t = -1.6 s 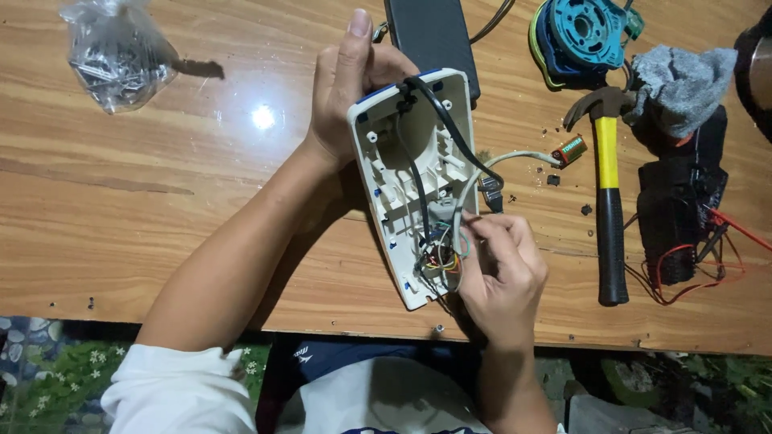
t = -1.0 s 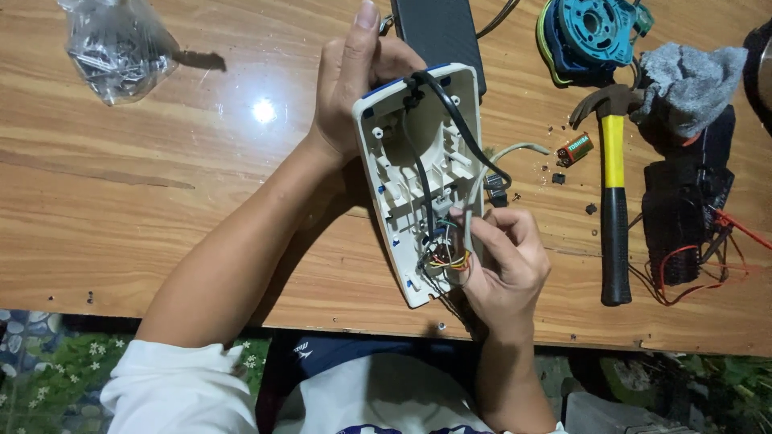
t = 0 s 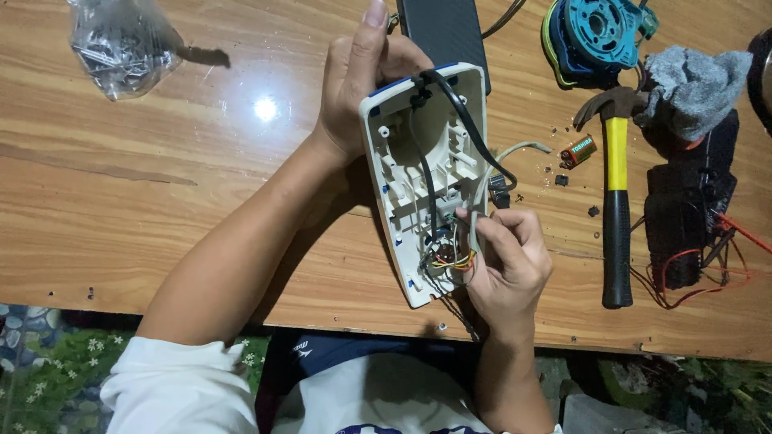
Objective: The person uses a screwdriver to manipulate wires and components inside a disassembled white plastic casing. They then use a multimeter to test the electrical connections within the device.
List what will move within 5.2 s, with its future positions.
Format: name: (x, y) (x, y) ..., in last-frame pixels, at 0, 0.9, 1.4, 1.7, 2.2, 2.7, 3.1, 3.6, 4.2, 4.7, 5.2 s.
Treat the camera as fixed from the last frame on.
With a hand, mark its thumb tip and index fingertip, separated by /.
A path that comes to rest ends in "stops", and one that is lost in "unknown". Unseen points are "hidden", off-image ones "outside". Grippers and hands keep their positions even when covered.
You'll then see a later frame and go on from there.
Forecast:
left hand: (371, 22)/(434, 86) (376, 9)/(432, 75) (368, 7)/(434, 81) (372, 7)/(436, 81) (374, 11)/(431, 79) (369, 12)/(429, 81) (373, 7)/(409, 7) (346, 275)/(336, 264) (411, 255)/(419, 235) (430, 246)/(436, 215) (423, 227)/(437, 215)
right hand: (459, 235)/(468, 211) (467, 234)/(473, 212) (458, 227)/(461, 221) (460, 229)/(460, 221) (458, 236)/(468, 215) (463, 234)/(469, 215) (457, 235)/(468, 213) (460, 238)/(471, 216) (461, 240)/(473, 224) (464, 240)/(476, 226) (467, 237)/(464, 229)

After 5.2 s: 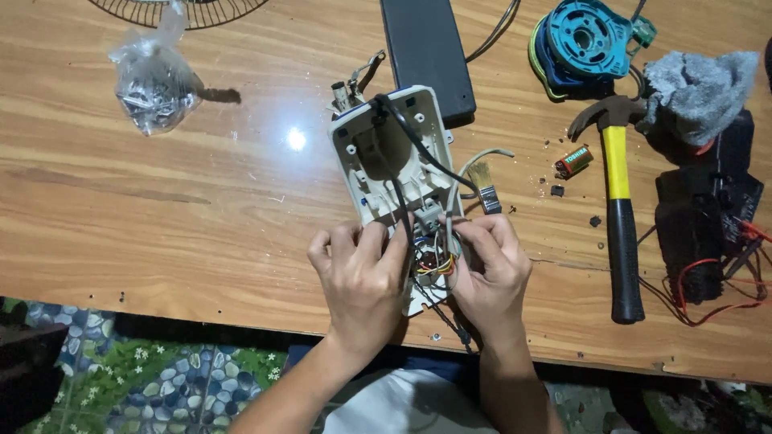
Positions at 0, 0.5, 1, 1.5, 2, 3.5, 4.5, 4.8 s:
right hand: (448, 236)/(444, 229) (449, 234)/(440, 225) (466, 235)/(463, 214) (507, 213)/(512, 191) (510, 212)/(508, 207) (439, 228)/(426, 218) (441, 216)/(438, 211) (439, 218)/(440, 211)

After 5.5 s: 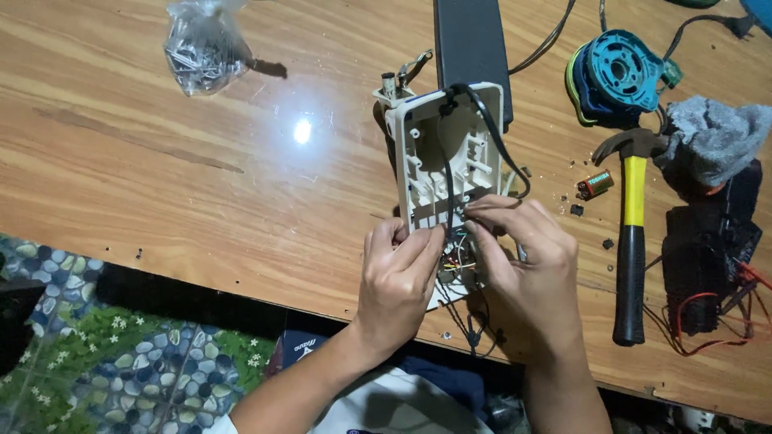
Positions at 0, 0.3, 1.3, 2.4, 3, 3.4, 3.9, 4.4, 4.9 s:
left hand: (438, 235)/(448, 226) (441, 229)/(454, 213) (443, 226)/(437, 209) (448, 247)/(444, 227) (446, 230)/(443, 224) (446, 234)/(440, 223) (446, 234)/(439, 225) stops
right hand: (472, 220)/(466, 213) (475, 216)/(472, 210) (475, 220)/(472, 201) (480, 215)/(479, 197) (472, 218)/(473, 197) (473, 227)/(478, 203) (534, 244)/(541, 218) (524, 245)/(532, 230) (556, 291)/(580, 269)

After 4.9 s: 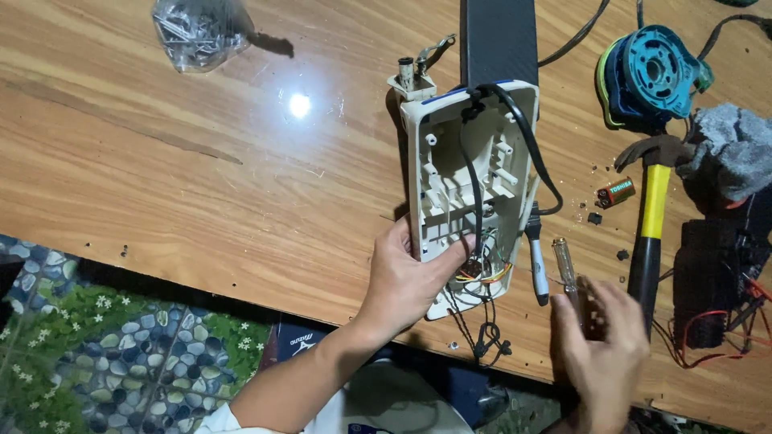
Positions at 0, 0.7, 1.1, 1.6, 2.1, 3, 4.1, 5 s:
clear-handled screwdriver: (569, 283) (666, 298) (710, 312) (652, 317) (576, 299) (570, 286) (561, 281) (556, 277)
right hand: (565, 302)/(592, 282) (641, 309)/(676, 288) (688, 315)/(676, 299) (617, 301)/(646, 296) (541, 283)/(578, 272) (562, 282)/(629, 292) (552, 277)/(612, 291) (549, 280)/(608, 272)

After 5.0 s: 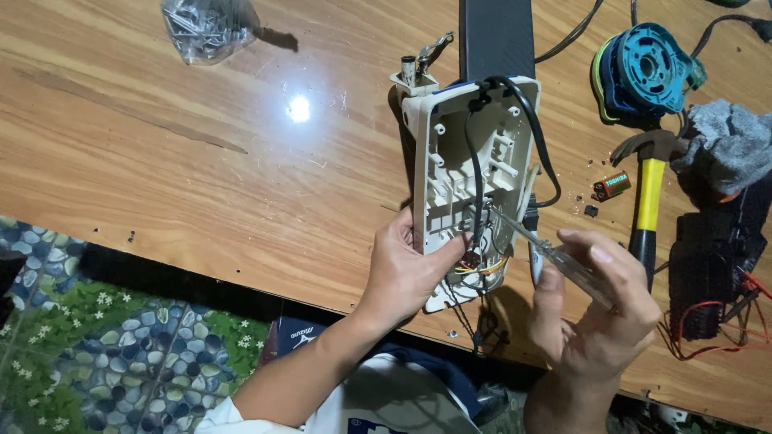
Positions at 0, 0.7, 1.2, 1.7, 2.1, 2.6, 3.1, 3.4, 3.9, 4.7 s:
clear-handled screwdriver: (557, 257) (551, 263) (552, 262) (551, 257) (553, 256) (555, 251) (555, 249) (549, 244) (554, 245) (547, 245)
right hand: (549, 267)/(606, 256) (555, 265)/(576, 263) (548, 264)/(586, 277) (545, 253)/(584, 262) (537, 252)/(586, 280) (554, 269)/(593, 255) (557, 286)/(609, 261) (560, 248)/(594, 254) (570, 264)/(588, 265) (561, 265)/(605, 261)

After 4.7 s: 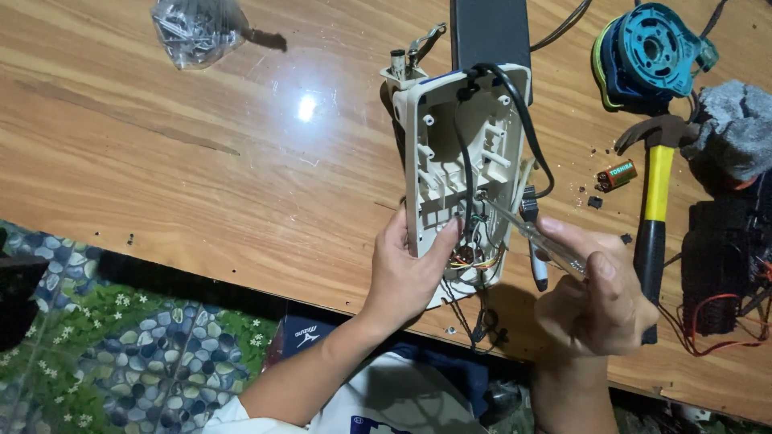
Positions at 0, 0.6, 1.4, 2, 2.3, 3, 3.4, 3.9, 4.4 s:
clear-handled screwdriver: (540, 241) (538, 243) (542, 246) (540, 258) (539, 248) (535, 249) (535, 253) (530, 258) (544, 245)
right hand: (558, 261)/(596, 257) (559, 262)/(571, 268) (561, 286)/(582, 275) (552, 300)/(597, 302) (561, 277)/(594, 273) (549, 285)/(583, 273) (546, 301)/(568, 283) (533, 306)/(554, 291) (580, 271)/(603, 271)

